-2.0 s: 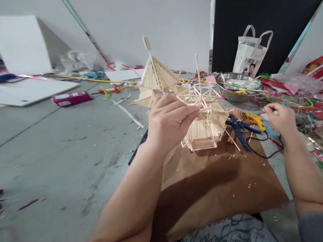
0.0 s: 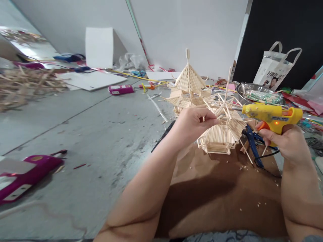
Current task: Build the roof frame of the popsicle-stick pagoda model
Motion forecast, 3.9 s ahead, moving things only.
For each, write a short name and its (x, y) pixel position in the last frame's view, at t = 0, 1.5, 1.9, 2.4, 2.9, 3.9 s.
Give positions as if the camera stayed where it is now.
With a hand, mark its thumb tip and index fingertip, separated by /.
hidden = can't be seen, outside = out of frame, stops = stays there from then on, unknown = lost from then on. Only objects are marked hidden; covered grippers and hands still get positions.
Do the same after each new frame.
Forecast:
yellow hot glue gun: (273, 115) (265, 119) (265, 119) (271, 118) (265, 129) (264, 129)
short wooden stick: (219, 118) (222, 118) (222, 119) (221, 107) (209, 107) (209, 107)
left hand: (217, 121)/(216, 123) (218, 120)/(218, 123) (219, 120)/(219, 124) (218, 107)/(214, 114) (214, 107)/(214, 112) (215, 107)/(214, 112)
right hand: (259, 130)/(259, 129) (255, 134)/(255, 132) (254, 134)/(256, 133) (257, 132)/(258, 135) (252, 138)/(253, 129) (250, 139)/(254, 127)

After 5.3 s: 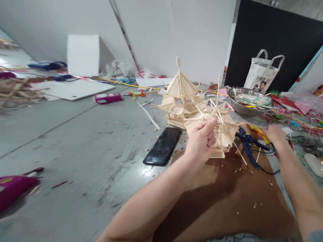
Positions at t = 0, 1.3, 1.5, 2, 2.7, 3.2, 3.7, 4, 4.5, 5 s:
short wooden stick: (203, 114) (211, 123) (212, 122) (211, 121) (211, 122) (211, 121) (212, 121) (213, 121) stops
left hand: (218, 119)/(212, 128) (205, 124)/(206, 116) (208, 124)/(209, 114) (207, 123)/(207, 114) (207, 123)/(207, 114) (211, 122)/(211, 118) (212, 121)/(211, 121) stops
right hand: (258, 125)/(264, 130) (217, 122)/(219, 124) (216, 122)/(218, 123) (216, 122)/(217, 124) (215, 124)/(216, 126) (215, 123)/(216, 124) (215, 123)/(216, 124) (215, 122)/(216, 124) (219, 124)/(219, 122) (218, 125)/(219, 124)

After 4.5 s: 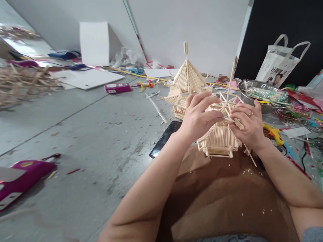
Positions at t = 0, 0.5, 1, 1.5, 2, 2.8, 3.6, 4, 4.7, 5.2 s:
left hand: (222, 117)/(221, 117) (223, 118)/(220, 116) (226, 119)/(226, 116) (224, 116)/(228, 120) stops

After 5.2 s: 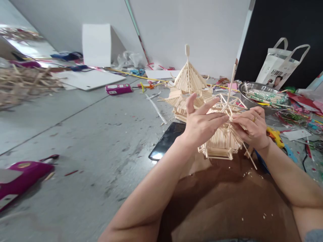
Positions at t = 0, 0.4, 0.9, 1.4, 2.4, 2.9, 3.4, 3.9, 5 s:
left hand: (222, 117)/(227, 121) (216, 118)/(219, 112) (220, 118)/(220, 119) (223, 117)/(220, 120) (222, 118)/(220, 118) (222, 117)/(219, 119) (221, 116)/(219, 119) (228, 120)/(227, 123) (228, 118)/(228, 122)

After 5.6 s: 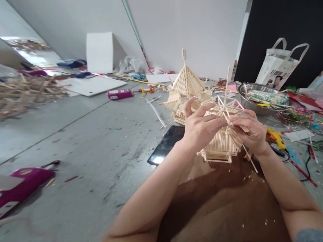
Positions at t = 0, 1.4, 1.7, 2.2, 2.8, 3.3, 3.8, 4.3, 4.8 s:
short wooden stick: (229, 124) (229, 123) (229, 123) (228, 124) (221, 123) hidden hidden hidden hidden
left hand: (225, 120)/(227, 125) (225, 120)/(227, 125) (225, 121)/(226, 125) (225, 123)/(227, 123) (206, 114)/(209, 112) (214, 118)/(213, 117) (212, 116)/(214, 120) (213, 117)/(214, 121) (202, 114)/(209, 112)
right hand: (233, 127)/(232, 125) (232, 127)/(232, 126) (232, 128)/(232, 125) (227, 135)/(231, 120) (243, 124)/(242, 123) (218, 124)/(213, 123) (219, 124)/(212, 123) (218, 124)/(213, 123) (234, 126)/(233, 117)

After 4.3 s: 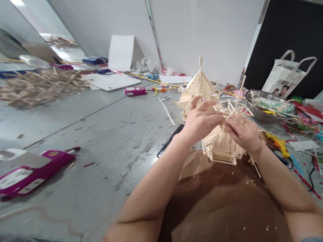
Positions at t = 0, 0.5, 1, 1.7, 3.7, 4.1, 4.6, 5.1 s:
stick pagoda model with open roof frame: (224, 138) (224, 138) (227, 135) (227, 134) (232, 143) stops
long wooden stick: (257, 169) (257, 169) (257, 169) (257, 169) (314, 142) (254, 134) stops
left hand: (223, 119)/(224, 122) (214, 116)/(220, 114) (207, 123)/(202, 124) (207, 126)/(203, 122) (202, 113)/(200, 108) (225, 135)/(224, 123) (229, 132)/(225, 130) (228, 129)/(224, 131)
right hand: (228, 126)/(223, 125) (242, 129)/(243, 120) (252, 113)/(250, 114) (251, 123)/(252, 125) outside (280, 138)/(274, 135) (275, 136)/(271, 134) (267, 134)/(264, 133)

